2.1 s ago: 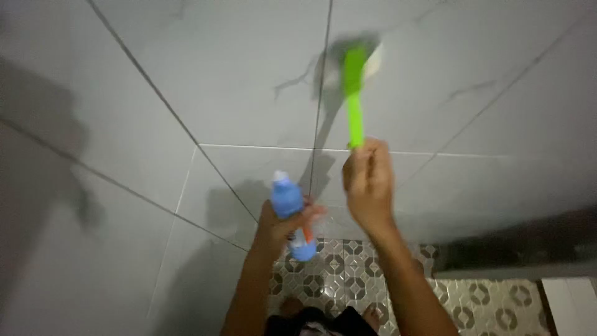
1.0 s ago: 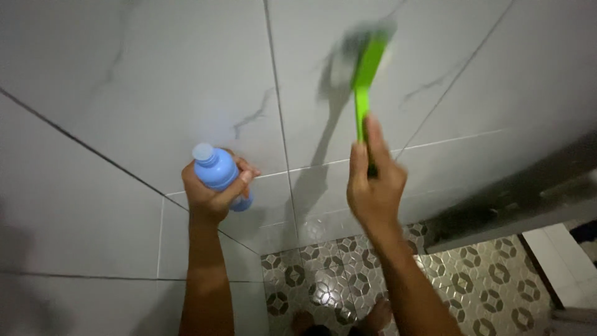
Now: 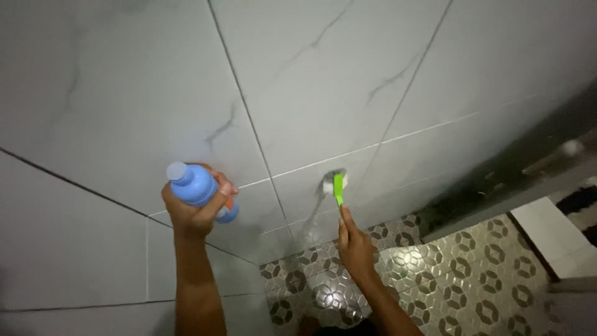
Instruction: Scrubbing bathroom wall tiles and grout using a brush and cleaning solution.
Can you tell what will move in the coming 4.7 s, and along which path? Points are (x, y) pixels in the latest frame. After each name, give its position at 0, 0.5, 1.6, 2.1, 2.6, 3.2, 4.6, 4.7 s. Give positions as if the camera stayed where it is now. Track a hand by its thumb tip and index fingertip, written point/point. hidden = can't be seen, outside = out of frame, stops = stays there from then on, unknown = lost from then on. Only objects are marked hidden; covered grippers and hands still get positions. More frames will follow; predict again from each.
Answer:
green scrub brush: (339, 199) (358, 172) (440, 58) (369, 111) (329, 185) (315, 192) (290, 138) (286, 90)
blue cleaner bottle: (202, 192) (206, 199) (216, 190) (210, 195) (215, 191) (213, 184) (211, 191) (215, 185)
left hand: (228, 187)/(217, 177) (230, 182)/(218, 172) (252, 179)/(239, 168) (235, 183)/(222, 173) (234, 185)/(222, 175) (233, 180)/(222, 171) (231, 183)/(208, 162) (237, 188)/(213, 164)
right hand: (342, 221)/(347, 201) (364, 190)/(369, 167) (430, 103)/(447, 73) (370, 149)/(376, 121) (333, 218)/(334, 196) (316, 225)/(320, 203) (292, 176)/(298, 144) (287, 149)/(295, 110)

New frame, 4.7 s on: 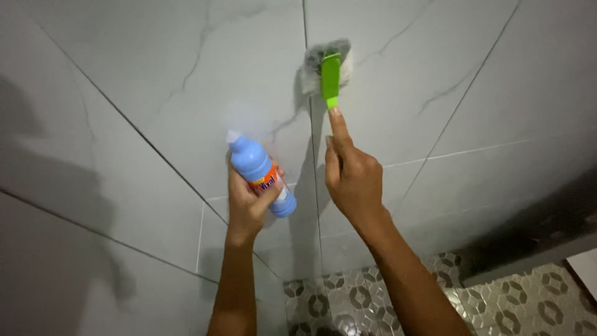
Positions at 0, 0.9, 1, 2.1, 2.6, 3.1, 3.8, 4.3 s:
green scrub brush: (331, 98) (320, 178) (320, 206) (339, 159) (359, 117) (353, 156) (374, 123) (366, 191)
left hand: (281, 179)/(263, 158) (273, 179)/(248, 153) (273, 180)/(251, 156) (280, 188)/(251, 159) (278, 188)/(257, 162) stops
right hand: (328, 149)/(337, 115) (321, 212)/(326, 187) (321, 234)/(326, 209) (338, 193)/(346, 168) (355, 156)/(366, 125) (350, 187)/(359, 161) (365, 162)/(379, 135) (365, 221)/(369, 198)

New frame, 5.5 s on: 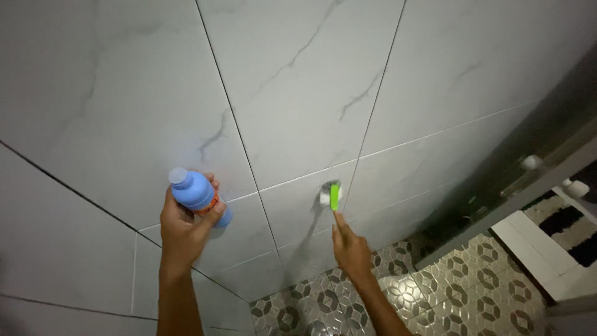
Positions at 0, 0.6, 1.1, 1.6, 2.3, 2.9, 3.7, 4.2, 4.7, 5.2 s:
green scrub brush: (335, 206) (351, 196) (398, 44) outside (383, 82) (220, 41) (226, 130) (218, 123) (171, 3) (195, 40)
blue cleaner bottle: (201, 198) (206, 194) (207, 191) (185, 185) (207, 4) outside outside (7, 10) (29, 8) (22, 13)
left hand: (223, 205)/(200, 178) (220, 198)/(207, 175) (219, 196)/(209, 168) (208, 190)/(188, 167) (214, 48)/(211, 6) (63, 42)/outside (54, 33)/outside (49, 34)/outside (77, 38)/outside (65, 31)/outside
right hand: (334, 232)/(339, 211) (354, 220)/(356, 204) (391, 95)/(398, 62) (371, 48)/(376, 9) (380, 130)/(385, 95) (250, 123)/(222, 52) (244, 175)/(234, 130) (237, 177)/(225, 133) (192, 92)/outside (215, 110)/(207, 46)

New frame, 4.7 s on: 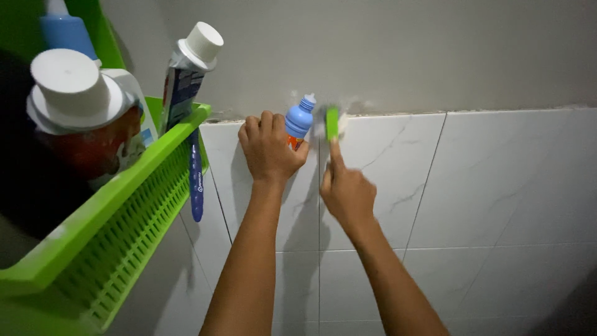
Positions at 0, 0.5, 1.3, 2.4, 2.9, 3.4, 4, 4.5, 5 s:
green scrub brush: (333, 136) (333, 151) (366, 126) (347, 198) (340, 211) (331, 192) (332, 188) (341, 156) (334, 157)
right hand: (328, 170)/(336, 135) (331, 183)/(338, 153) (362, 166)/(370, 132) (350, 228)/(353, 196) (341, 238)/(344, 209) (334, 219)/(338, 194) (333, 218)/(335, 195) (345, 184)/(350, 158) (336, 190)/(339, 163)

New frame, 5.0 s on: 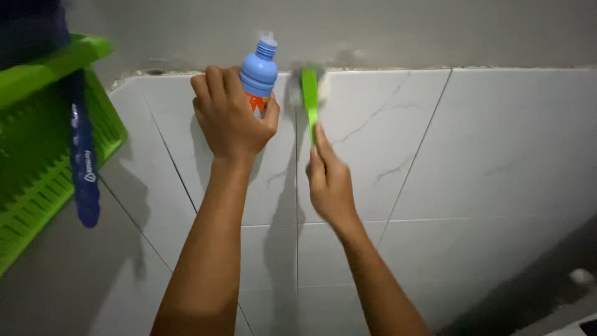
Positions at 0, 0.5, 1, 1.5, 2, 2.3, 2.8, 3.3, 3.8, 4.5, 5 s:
green scrub brush: (312, 113) (312, 155) (312, 199) (314, 203) (316, 118) (329, 180) (337, 196) (349, 179) (341, 145) (334, 187) (331, 137)
right hand: (313, 154)/(318, 120) (316, 190)/(317, 164) (312, 230)/(314, 207) (315, 237)/(319, 213) (316, 158)/(322, 127) (328, 211)/(332, 189) (338, 221)/(344, 197) (350, 212)/(355, 188) (343, 180)/(350, 153) (333, 223)/(340, 197) (334, 175)/(337, 159)

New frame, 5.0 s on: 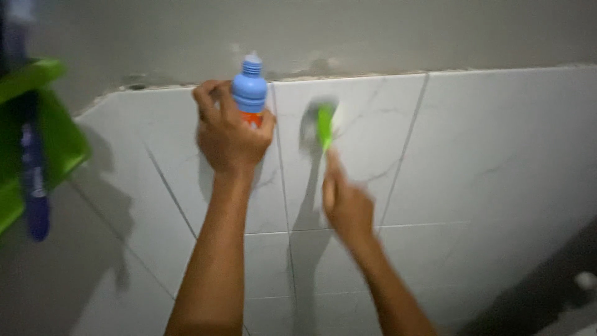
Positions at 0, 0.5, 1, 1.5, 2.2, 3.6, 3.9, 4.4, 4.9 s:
green scrub brush: (326, 141) (355, 110) (361, 164) (356, 205) (367, 186) (399, 97) (307, 103) (365, 102) (464, 113)
blue cleaner bottle: (249, 105) (246, 110) (244, 106) (246, 109) (238, 114) (250, 114) (251, 115) (237, 109) (237, 117)
left hand: (261, 112)/(230, 90) (258, 112)/(229, 88) (257, 108)/(227, 85) (260, 111)/(228, 82) (251, 114)/(216, 85) (264, 121)/(232, 81) (267, 118)/(238, 88) (254, 111)/(224, 86) (256, 118)/(226, 87)
right hand: (329, 180)/(332, 164) (357, 148)/(363, 120) (365, 195)/(370, 173) (354, 232)/(359, 209) (365, 217)/(371, 194) (388, 131)/(397, 108) (313, 143)/(327, 109) (363, 144)/(371, 124) (451, 142)/(465, 122)

